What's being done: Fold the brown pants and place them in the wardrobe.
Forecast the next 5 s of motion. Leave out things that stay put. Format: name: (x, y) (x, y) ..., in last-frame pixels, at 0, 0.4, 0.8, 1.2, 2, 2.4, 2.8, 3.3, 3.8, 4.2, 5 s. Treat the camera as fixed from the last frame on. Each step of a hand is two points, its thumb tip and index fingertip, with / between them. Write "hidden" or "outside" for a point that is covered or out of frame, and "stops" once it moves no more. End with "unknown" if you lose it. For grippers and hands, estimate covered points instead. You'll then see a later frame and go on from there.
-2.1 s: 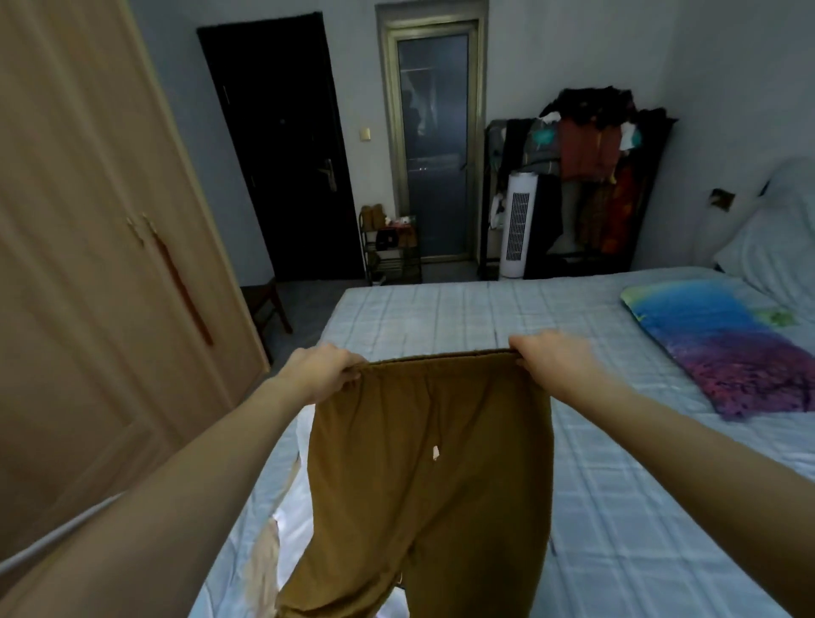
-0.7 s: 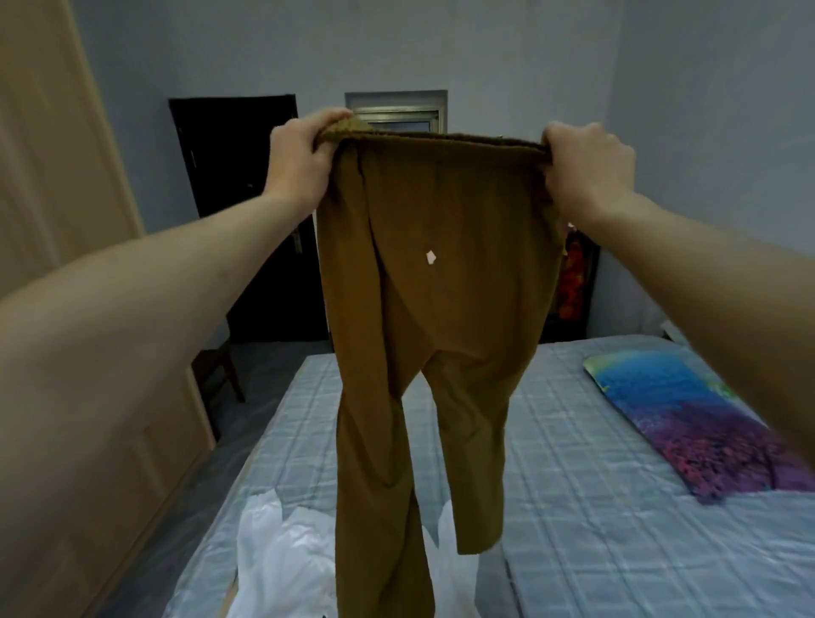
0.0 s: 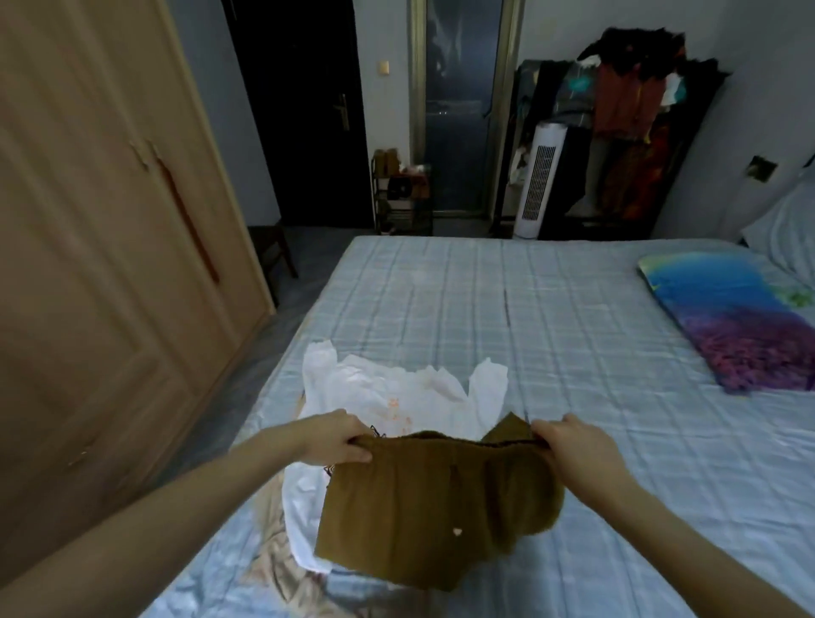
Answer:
brown pants: (437, 503) (438, 584) outside outside (503, 578) (500, 525) (492, 511) (507, 487) (509, 448) (488, 473) (509, 506)
left hand: (369, 457)/(358, 459) (358, 565)/(359, 567) outside outside (483, 555)/(487, 495) (507, 472)/(507, 446) (519, 455)/(506, 440) (501, 481)/(502, 462) (454, 457)/(439, 447) (415, 497)/(406, 478) (343, 524)/(321, 501)
right hand: (535, 450)/(541, 446) (536, 588)/(538, 587) outside outside (549, 532)/(535, 548) (574, 455)/(553, 460) (510, 469)/(508, 425) (534, 405)/(532, 391) (605, 368)/(608, 358) (614, 382)/(614, 374) (707, 470)/(706, 458)

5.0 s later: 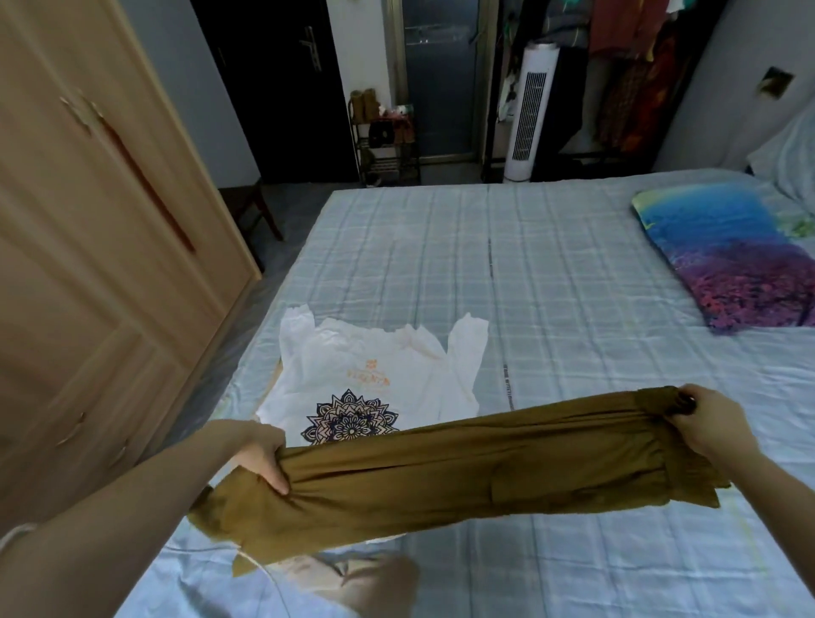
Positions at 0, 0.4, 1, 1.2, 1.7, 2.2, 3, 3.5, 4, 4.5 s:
brown pants: (465, 469) (492, 441) (466, 429) (455, 431) (445, 437) (432, 436) (446, 437) (451, 437) (493, 440) (509, 437)
left hand: (293, 497)/(277, 473) (348, 436)/(324, 437) (345, 387)/(326, 387) (338, 406)/(336, 386) (331, 460)/(341, 443) (273, 439)/(283, 426) (264, 408)/(254, 406) (297, 419)/(289, 418) (406, 416)/(406, 409) (525, 482)/(534, 459)
right hand: (674, 421)/(673, 410) (685, 422)/(689, 415) (625, 429)/(640, 424) (616, 442)/(645, 430) (514, 490)/(516, 468) (538, 508)/(537, 478) (526, 517)/(524, 475) (518, 498)/(521, 467) (508, 474)/(515, 461) (524, 442)/(517, 443)

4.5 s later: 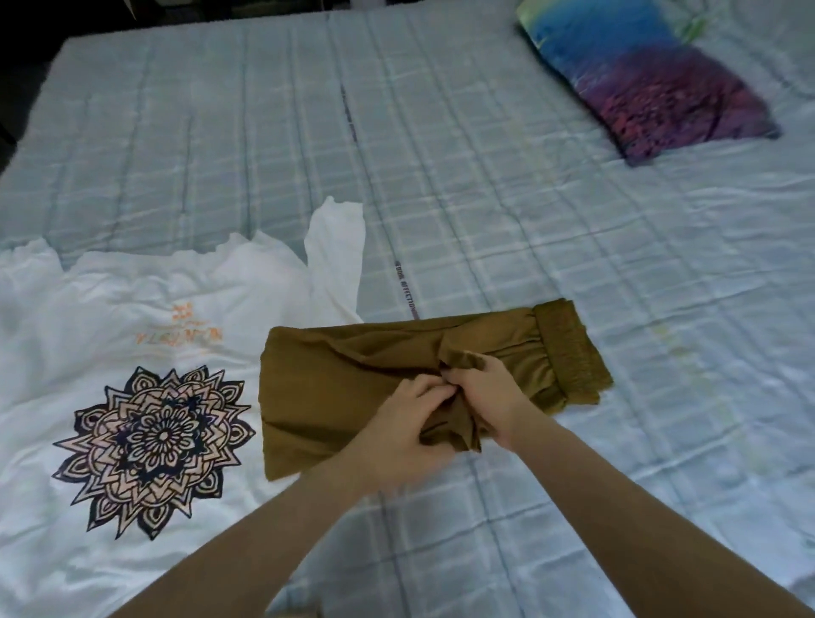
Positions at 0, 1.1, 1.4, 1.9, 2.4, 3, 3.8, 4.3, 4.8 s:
brown pants: (420, 373) (455, 374) (453, 378) (531, 336) (539, 359) (538, 354) (538, 356) (469, 340) hidden
left hand: (460, 443)/(464, 395) (362, 360)/(338, 372) (353, 363)/(351, 369) (501, 306)/(517, 328) (494, 339)/(500, 327) (514, 349)/(500, 332) (520, 309)/(513, 297) (398, 187)/(375, 196) unknown
right hand: (444, 373)/(435, 378) (473, 386)/(468, 346) (466, 399)/(461, 353) (486, 335)/(489, 324) (603, 369)/(615, 334) (558, 343)/(552, 318) (619, 333)/(626, 327) (591, 255)/(578, 260) unknown

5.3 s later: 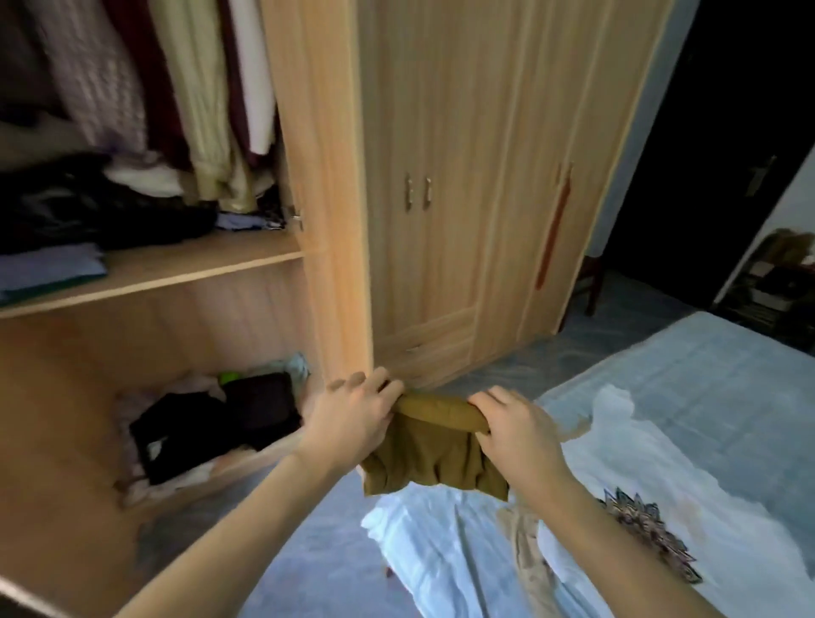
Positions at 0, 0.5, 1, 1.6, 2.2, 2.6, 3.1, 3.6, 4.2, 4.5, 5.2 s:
brown pants: (433, 446) (209, 458) (159, 378) (143, 298) (118, 257) (151, 256) (136, 257) (157, 249) (148, 250) (143, 247) (147, 239)
left hand: (385, 416)/(388, 401) (153, 419)/(166, 410) (109, 359)/(114, 346) (99, 269)/(103, 261) (104, 239)/(101, 239) (129, 234)/(135, 236) (138, 244)/(149, 243) (154, 249)/(164, 256) (143, 262)/(146, 251) (138, 259)/(149, 244) (139, 248)/(142, 228)
right hand: (482, 447)/(473, 423) (266, 399)/(251, 395) (210, 337)/(191, 335) (181, 275)/(168, 269) (153, 241)/(141, 236) (167, 228)/(168, 229) (152, 244)/(147, 243) (152, 250)/(170, 248) (160, 260)/(164, 243) (155, 257)/(160, 238) (152, 241)/(163, 228)

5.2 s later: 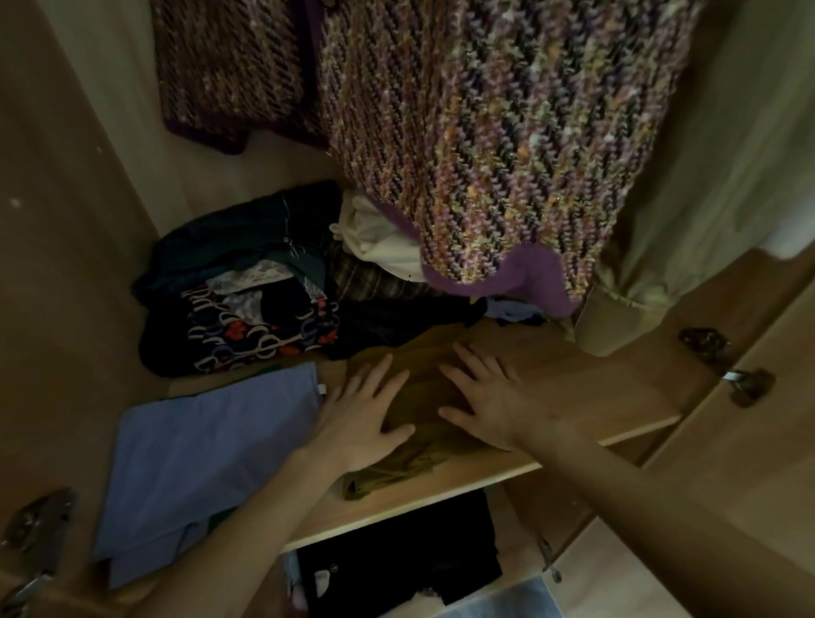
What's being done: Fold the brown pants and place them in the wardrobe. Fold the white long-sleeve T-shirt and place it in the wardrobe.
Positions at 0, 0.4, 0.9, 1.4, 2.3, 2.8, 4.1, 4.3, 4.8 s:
left hand: (416, 426)/(410, 367) (479, 416)/(470, 354) (728, 537)/(718, 447) unknown
right hand: (438, 407)/(440, 361) (503, 422)/(511, 369) (779, 563)/(804, 488) unknown

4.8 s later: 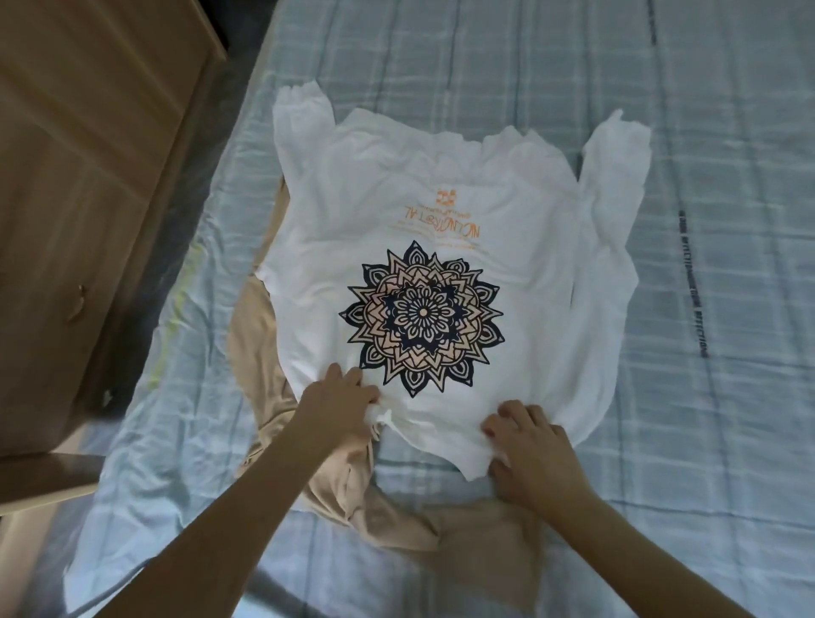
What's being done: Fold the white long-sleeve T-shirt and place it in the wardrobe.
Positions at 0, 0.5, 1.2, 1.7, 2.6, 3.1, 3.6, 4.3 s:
white long-sleeve T-shirt with mandala print: (439, 287) (437, 282) (441, 319) (443, 320) (443, 313) (443, 313) (448, 319) (470, 259)
left hand: (369, 422)/(377, 393) (370, 401)/(368, 395) (379, 445)/(371, 448) (360, 429)/(358, 403) (528, 353)/(543, 275) (526, 354)/(548, 273) (335, 390)/(358, 376) (232, 263)/(243, 188)
right hand: (501, 479)/(493, 443) (506, 423)/(506, 427) (520, 479)/(525, 481) (590, 419)/(583, 391) (603, 313)/(604, 285) (529, 414)/(529, 388) (560, 541)/(539, 482) (741, 420)/(707, 377)

